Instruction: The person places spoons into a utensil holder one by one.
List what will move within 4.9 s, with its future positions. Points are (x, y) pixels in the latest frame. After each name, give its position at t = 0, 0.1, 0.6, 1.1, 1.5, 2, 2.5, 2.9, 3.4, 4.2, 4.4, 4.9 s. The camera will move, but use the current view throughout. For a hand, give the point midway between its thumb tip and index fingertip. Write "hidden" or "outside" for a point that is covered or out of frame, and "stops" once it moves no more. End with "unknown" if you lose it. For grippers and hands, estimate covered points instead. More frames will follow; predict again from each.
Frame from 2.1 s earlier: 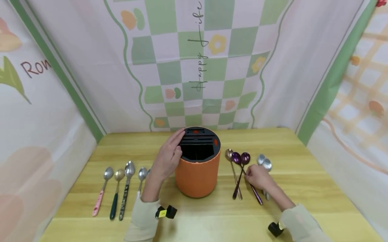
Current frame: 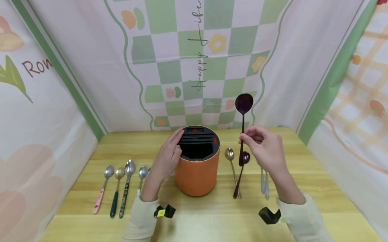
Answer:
shiny purple long spoon: (243, 128) (242, 126) (231, 112) (220, 112) (215, 121) (214, 129) (204, 138) (192, 141) stops
right hand: (249, 136) (248, 134) (236, 123) (224, 122) (219, 131) (218, 136) (219, 136) (229, 137) (238, 144) (248, 169) (250, 173) (252, 174)

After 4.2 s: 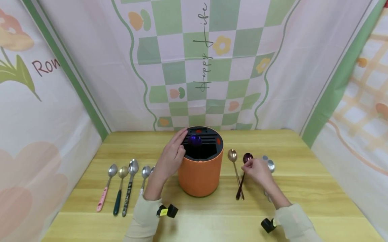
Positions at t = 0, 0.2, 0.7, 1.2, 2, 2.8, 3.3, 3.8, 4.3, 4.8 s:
dark purple long spoon: (243, 176) (244, 176) (246, 177) (246, 176) (247, 166) (246, 158) (245, 153) (241, 144) (238, 137) (235, 124)
right hand: (251, 170) (253, 174) (255, 176) (255, 175) (255, 164) (254, 157) (252, 153) (248, 146) (246, 139) (242, 129)

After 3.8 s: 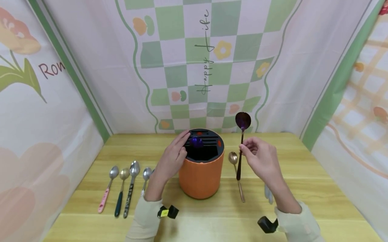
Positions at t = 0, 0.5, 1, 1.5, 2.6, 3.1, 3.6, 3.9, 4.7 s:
dark purple long spoon: (241, 145) (239, 138) (235, 126) (229, 119) (216, 137) (214, 136) (207, 139) (205, 142) (196, 152)
right hand: (249, 147) (247, 141) (243, 130) (235, 124) (224, 140) (223, 140) (222, 140) (226, 140) (241, 149)

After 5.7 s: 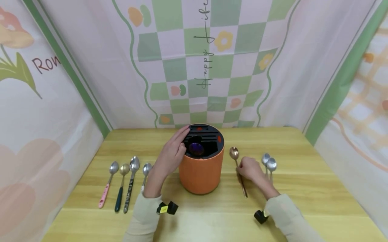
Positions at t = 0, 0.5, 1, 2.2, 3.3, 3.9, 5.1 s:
copper long spoon: (239, 171) (239, 170) (240, 169) (244, 155) (241, 145) (237, 136) (224, 108)
right hand: (246, 172) (248, 172) (248, 170) (252, 156) (249, 146) (244, 138) (231, 115)

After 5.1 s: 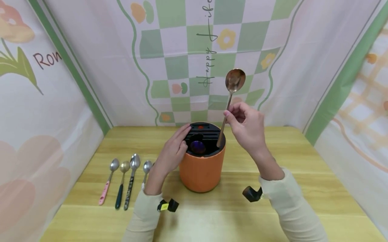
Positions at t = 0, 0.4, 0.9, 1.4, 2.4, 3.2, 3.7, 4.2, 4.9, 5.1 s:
copper long spoon: (228, 107) (220, 120) (219, 129) (216, 130) hidden hidden hidden hidden hidden hidden
silver metal spoon: (272, 168) (272, 168) (272, 168) (272, 168) (272, 168) (272, 168) (272, 168) (272, 177) (275, 178) (275, 178)
right hand: (233, 114) (226, 126) (225, 134) (224, 134) (233, 136) (263, 151) (275, 161) (279, 174) (282, 181) (283, 181)

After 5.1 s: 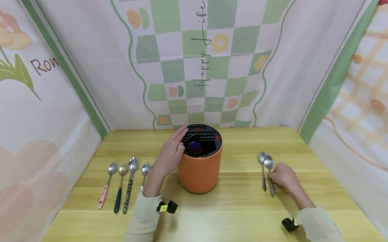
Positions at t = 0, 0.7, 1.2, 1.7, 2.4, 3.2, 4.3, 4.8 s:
silver metal spoon: (270, 175) (271, 172) (270, 165) (263, 155) (251, 145) (238, 132) (224, 118) (219, 117)
right hand: (279, 179) (279, 174) (277, 166) (270, 159) (258, 148) (245, 136) (233, 122) (228, 122)

